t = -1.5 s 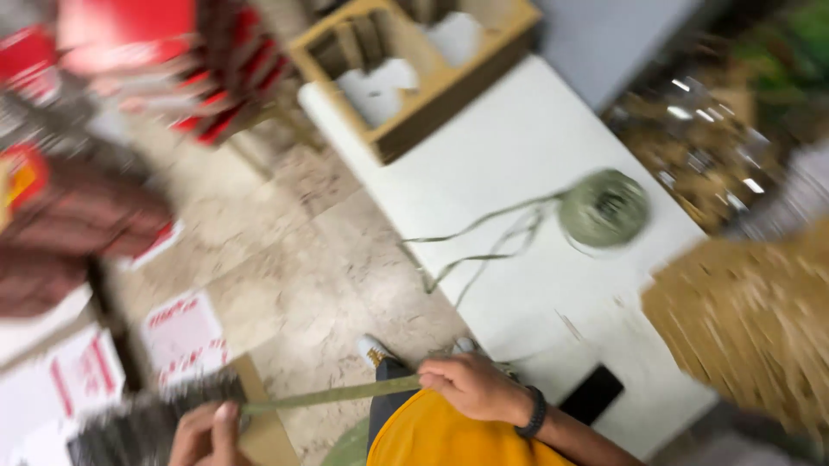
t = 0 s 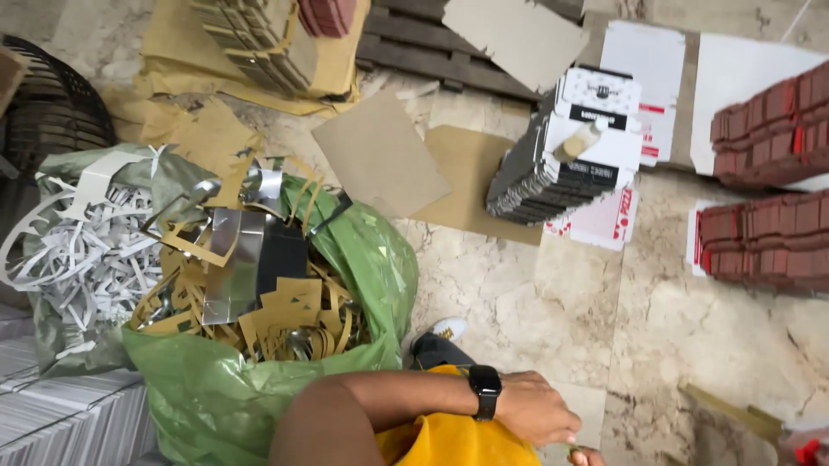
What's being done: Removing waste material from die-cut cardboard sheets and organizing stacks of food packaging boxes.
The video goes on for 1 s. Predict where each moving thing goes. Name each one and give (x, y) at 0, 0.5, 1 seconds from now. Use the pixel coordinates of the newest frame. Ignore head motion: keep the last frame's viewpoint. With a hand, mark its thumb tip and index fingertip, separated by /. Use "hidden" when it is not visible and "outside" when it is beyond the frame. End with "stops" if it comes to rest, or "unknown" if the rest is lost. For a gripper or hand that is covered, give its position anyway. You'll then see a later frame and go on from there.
left hand: (573, 437)/(553, 431) (564, 430)/(537, 422) outside/(540, 461)

